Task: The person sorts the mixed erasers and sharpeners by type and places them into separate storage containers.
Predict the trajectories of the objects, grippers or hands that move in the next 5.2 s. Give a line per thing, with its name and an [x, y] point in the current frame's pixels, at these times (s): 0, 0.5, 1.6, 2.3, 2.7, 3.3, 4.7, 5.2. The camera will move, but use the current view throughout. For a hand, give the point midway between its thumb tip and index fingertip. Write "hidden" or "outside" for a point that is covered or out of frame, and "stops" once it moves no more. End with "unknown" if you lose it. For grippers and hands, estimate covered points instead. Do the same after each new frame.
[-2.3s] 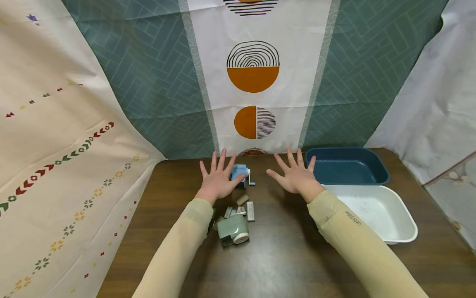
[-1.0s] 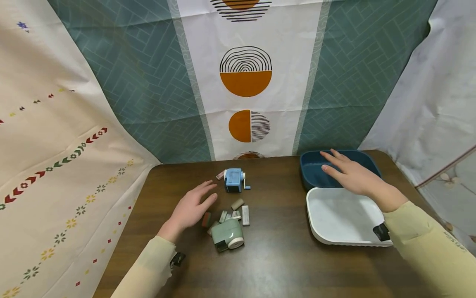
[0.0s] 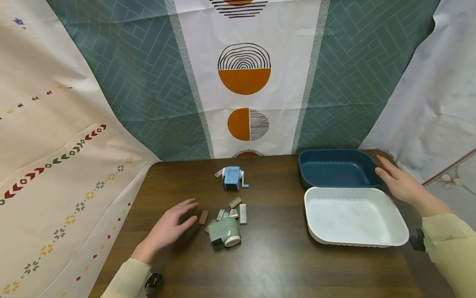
reddish-brown eraser: [203, 217] [203, 217] [203, 217] [203, 216] [202, 217] [204, 208] [275, 182] [289, 177]
left hand: [195, 211] [196, 215] [202, 216] [202, 217] [201, 217] [203, 210] [274, 185] [288, 178]

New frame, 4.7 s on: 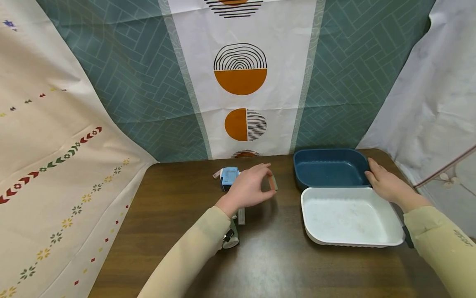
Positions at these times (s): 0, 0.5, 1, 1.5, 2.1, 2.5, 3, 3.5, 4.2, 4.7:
reddish-brown eraser: [273, 183] [287, 178] [297, 175] [302, 173] [321, 169] [341, 162] [337, 177] stops
left hand: [271, 186] [286, 179] [296, 177] [300, 177] [321, 173] [339, 160] [327, 156] [317, 159] [296, 155] [253, 157]

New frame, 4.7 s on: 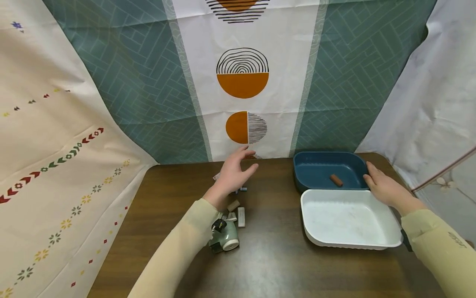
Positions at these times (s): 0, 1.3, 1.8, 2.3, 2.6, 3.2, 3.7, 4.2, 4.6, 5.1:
left hand: [254, 159] [205, 176] [205, 174] [206, 174] [211, 174] [213, 176] [213, 177] [213, 179] [212, 179] [208, 179]

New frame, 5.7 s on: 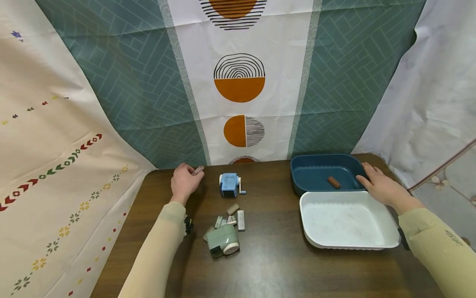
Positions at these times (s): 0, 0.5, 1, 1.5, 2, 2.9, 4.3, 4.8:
pink eraser: [198, 170] [201, 166] [233, 163] [264, 169] [289, 175] [304, 185] stops
left hand: [194, 173] [197, 169] [227, 168] [259, 173] [284, 178] [300, 174] [289, 172] [277, 172]

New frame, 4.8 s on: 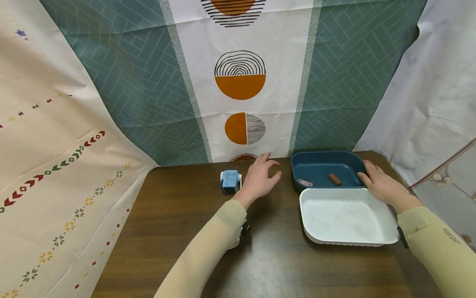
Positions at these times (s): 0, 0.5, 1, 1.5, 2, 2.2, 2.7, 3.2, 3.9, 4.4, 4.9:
gray-beige eraser: [207, 230] [207, 230] [207, 230] [207, 230] [207, 230] [207, 230] [206, 228] [204, 227] [197, 210] [210, 200] [226, 197]
left hand: [278, 169] [254, 176] [225, 189] [207, 212] [208, 232] [207, 231] [204, 231] [202, 229] [196, 213] [207, 203] [225, 200]

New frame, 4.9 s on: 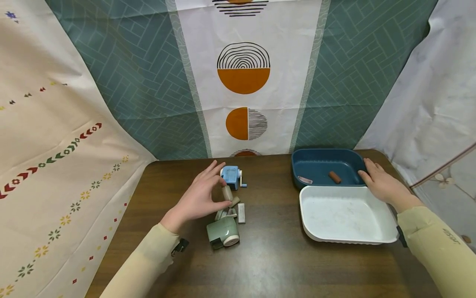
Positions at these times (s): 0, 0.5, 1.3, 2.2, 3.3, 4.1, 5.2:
gray-beige eraser: [228, 194] [244, 188] [269, 180] [297, 178] [325, 176] stops
left hand: [226, 197] [241, 191] [266, 183] [296, 179] [306, 162] [297, 167] [240, 188]

